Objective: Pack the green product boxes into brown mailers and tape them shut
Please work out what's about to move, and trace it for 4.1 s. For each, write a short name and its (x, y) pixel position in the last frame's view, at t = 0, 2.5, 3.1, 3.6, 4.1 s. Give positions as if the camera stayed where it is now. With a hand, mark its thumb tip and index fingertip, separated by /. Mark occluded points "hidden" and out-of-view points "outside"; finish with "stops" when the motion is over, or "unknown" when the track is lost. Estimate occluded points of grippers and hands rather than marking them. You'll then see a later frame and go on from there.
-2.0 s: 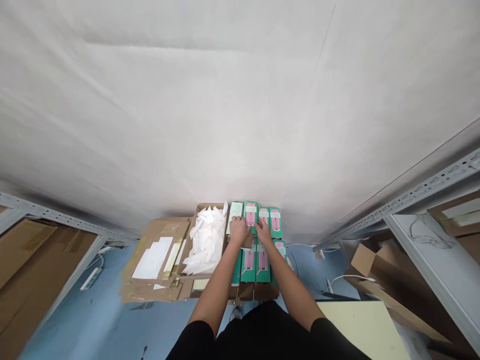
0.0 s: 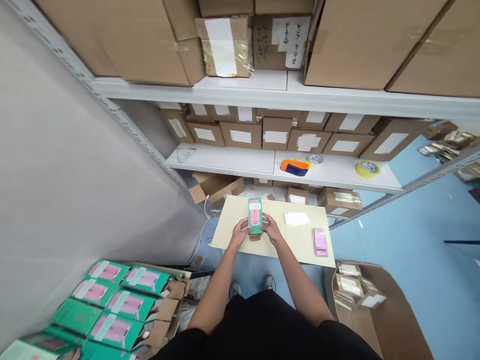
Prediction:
pink bottle with metallic lid: hidden hidden (253, 213) (264, 195) (265, 200)
left hand: (252, 229)/(250, 218) (248, 217)/(252, 207) unknown
right hand: (260, 228)/(260, 214) (256, 215)/(256, 210) (251, 218)/(255, 211) (265, 195)/(274, 189) (263, 193)/(271, 189)

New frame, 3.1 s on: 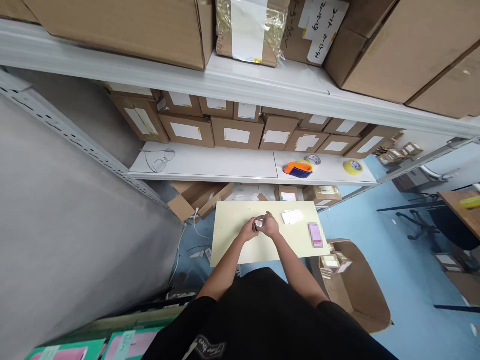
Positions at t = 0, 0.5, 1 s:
green product box with pink picture: (257, 226) (265, 223) (279, 239)
pink bottle with metallic lid: (259, 222) (283, 206) (287, 212)
right hand: (258, 227)/(261, 219) (286, 206)/(292, 198) (288, 206)/(291, 199)

